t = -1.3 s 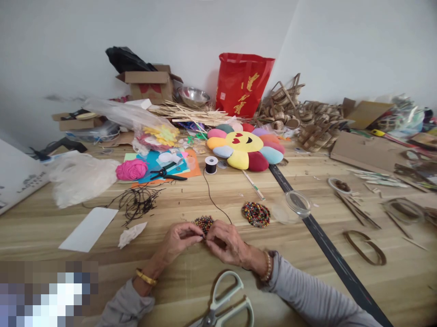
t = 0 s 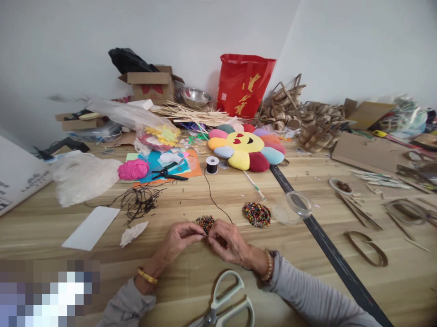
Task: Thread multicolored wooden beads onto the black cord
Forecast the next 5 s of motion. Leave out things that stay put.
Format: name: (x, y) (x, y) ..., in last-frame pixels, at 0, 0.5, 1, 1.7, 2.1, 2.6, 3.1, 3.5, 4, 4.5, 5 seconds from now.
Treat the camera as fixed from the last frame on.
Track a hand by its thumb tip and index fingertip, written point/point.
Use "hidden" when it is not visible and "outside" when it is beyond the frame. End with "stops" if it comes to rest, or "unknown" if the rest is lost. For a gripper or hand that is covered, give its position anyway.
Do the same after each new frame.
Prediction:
small dark wooden bead: (206, 237) (206, 237) (205, 239) (207, 250) (207, 252) (209, 245) hidden hidden hidden hidden hidden
left hand: (203, 239)/(203, 236) (203, 240)/(203, 237) (206, 242)/(202, 241) (201, 235)/(196, 239) (200, 235)/(195, 239) (200, 236)/(196, 240) (205, 238)/(203, 241) (204, 232)/(201, 242) (209, 230)/(205, 240) (206, 241)/(206, 246) (208, 238)/(208, 244)
right hand: (212, 239)/(213, 244) (211, 240)/(213, 244) (210, 242)/(211, 245) (217, 243)/(222, 247) (213, 264)/(215, 260) (230, 258)/(233, 260) (205, 243)/(208, 240) (205, 244)/(210, 240) (206, 239)/(211, 236) (216, 228)/(219, 229) (213, 231)/(216, 230)

